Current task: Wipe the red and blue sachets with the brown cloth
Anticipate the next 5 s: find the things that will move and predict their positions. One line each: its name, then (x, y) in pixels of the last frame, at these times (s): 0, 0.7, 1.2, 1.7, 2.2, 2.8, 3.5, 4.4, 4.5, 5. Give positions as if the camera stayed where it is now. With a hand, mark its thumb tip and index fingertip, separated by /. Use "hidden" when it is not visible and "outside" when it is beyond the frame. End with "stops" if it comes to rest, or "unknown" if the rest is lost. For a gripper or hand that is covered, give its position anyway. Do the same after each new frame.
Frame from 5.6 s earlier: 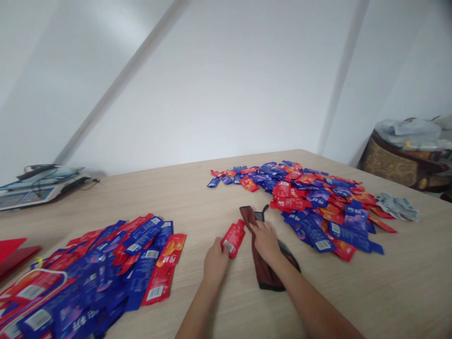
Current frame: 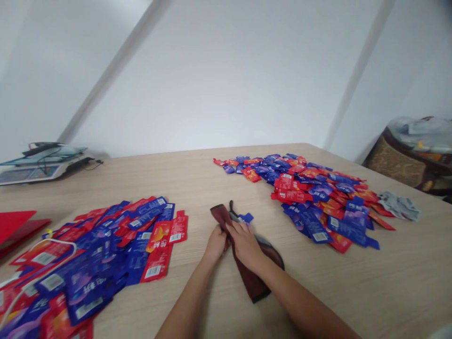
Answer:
brown cloth: (244, 254) (260, 238) (260, 233) (257, 238) (257, 241) (257, 242) (263, 244) (262, 236) stops
blue sachet: (235, 228) (236, 228) (231, 221) (234, 226) (234, 225) (236, 230) (240, 224) (193, 219) (185, 221) (171, 243)
right hand: (239, 236)/(227, 222) (254, 224)/(245, 213) (259, 219)/(252, 204) (256, 224)/(245, 213) (252, 228)/(240, 219) (256, 222)/(248, 211) (256, 222)/(249, 215) (257, 220)/(250, 212) (257, 220)/(250, 212) (259, 217)/(252, 209)

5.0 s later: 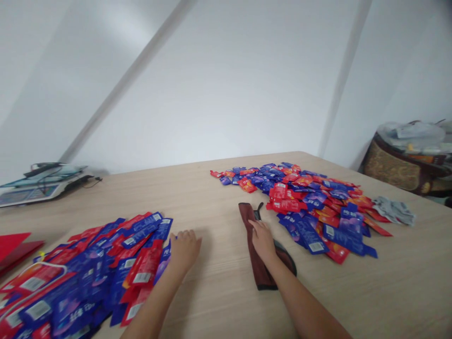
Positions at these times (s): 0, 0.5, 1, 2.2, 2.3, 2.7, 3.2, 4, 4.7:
brown cloth: (259, 249) (259, 242) (253, 226) (254, 236) (255, 237) (259, 238) (252, 244) (248, 248) hidden
blue sachet: (164, 261) (175, 259) stops
red sachet: (247, 186) (247, 186) (246, 183) (246, 186) (243, 190) (233, 218) (232, 233) (233, 238) (249, 243)
left hand: (200, 238)/(195, 236) (248, 213)/(247, 204) (253, 191)/(248, 184) (247, 200)/(248, 194) (246, 204)/(247, 198) (240, 241)/(238, 230) (239, 260)/(242, 247) (241, 265)/(246, 252) (241, 250)/(243, 235)
right hand: (255, 229)/(249, 221) (259, 220)/(256, 212) (257, 218)/(254, 211) (257, 218)/(255, 210) (258, 218)/(255, 210) (260, 218)/(256, 210) (250, 228)/(240, 219) (243, 236)/(230, 227) unknown

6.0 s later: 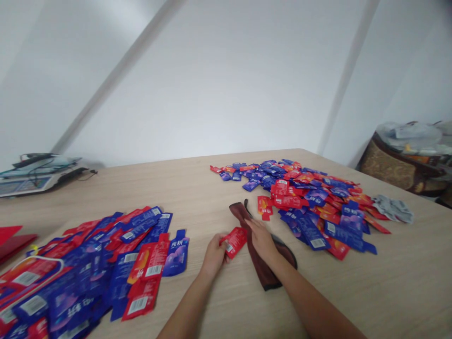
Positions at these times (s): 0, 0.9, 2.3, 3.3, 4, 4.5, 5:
brown cloth: (258, 249) (256, 252) (257, 247) (273, 230) (248, 259) (260, 242) (262, 244)
red sachet: (235, 241) (235, 237) (235, 241) (172, 230) stops
red sachet: (265, 206) (265, 206) (265, 206) (265, 206) (241, 229) (237, 236) (245, 236)
left hand: (230, 238)/(229, 239) (234, 249)/(234, 238) (230, 244)/(232, 231) (249, 221)/(252, 210) (242, 269)/(243, 252) (230, 251)/(233, 234) (240, 241)/(239, 232)
right hand: (252, 233)/(242, 221) (248, 236)/(238, 228) (254, 229)/(245, 220) (280, 217)/(279, 206) (241, 241)/(227, 240) (255, 228)/(245, 219) (258, 225)/(249, 216)

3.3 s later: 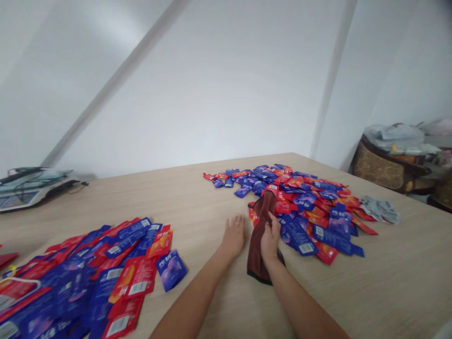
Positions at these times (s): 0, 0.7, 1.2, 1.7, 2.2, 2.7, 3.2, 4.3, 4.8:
brown cloth: (262, 237) (236, 269) (250, 250) (251, 252) (238, 272) (251, 261) (258, 252) (236, 280) (234, 279)
red sachet: (254, 216) (228, 238) (224, 245) (232, 245) (240, 242) (229, 252) (236, 242) stops
left hand: (239, 229)/(242, 217) (231, 280)/(233, 261) (219, 262)/(222, 243) (229, 251)/(229, 241) (238, 283)/(238, 259) (242, 281)/(230, 255) (233, 261)/(228, 245) (229, 257)/(229, 270) (227, 257)/(228, 268)
right hand: (268, 224)/(268, 212) (230, 251)/(216, 250) (245, 236)/(235, 227) (247, 233)/(238, 224) (229, 255)/(217, 246) (237, 246)/(228, 236) (247, 235)/(238, 225) (228, 253)/(217, 247) (229, 253)/(217, 243)

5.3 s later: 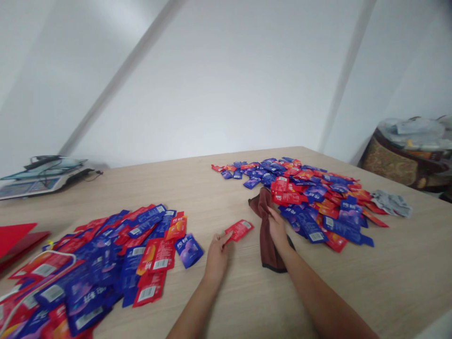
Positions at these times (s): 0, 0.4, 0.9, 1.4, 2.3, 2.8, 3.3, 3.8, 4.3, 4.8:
brown cloth: (268, 232) (256, 245) (262, 241) (263, 242) (260, 223) (256, 239) (265, 238) (266, 237) (253, 247) (251, 250)
red sachet: (239, 230) (234, 234) (206, 233) (175, 242) (180, 246) stops
blue sachet: (251, 183) (251, 183) (251, 183) (251, 183) (252, 180) (248, 222) (242, 227) (241, 225) (232, 238) (230, 238)
left hand: (229, 243)/(234, 235) (227, 246)/(236, 243) (209, 248)/(205, 239) (200, 249)/(187, 243) (254, 190)/(254, 182) (243, 238)/(245, 224) (238, 244)/(238, 230) (234, 237)/(236, 231) (225, 232)/(229, 237) (223, 232)/(228, 236)
right hand: (270, 216)/(264, 206) (249, 232)/(238, 225) (257, 226)/(249, 218) (258, 224)/(249, 217) (265, 213)/(262, 205) (251, 224)/(242, 216) (261, 223)/(251, 213) (263, 218)/(255, 209) (244, 233)/(235, 221) (241, 236)/(232, 224)

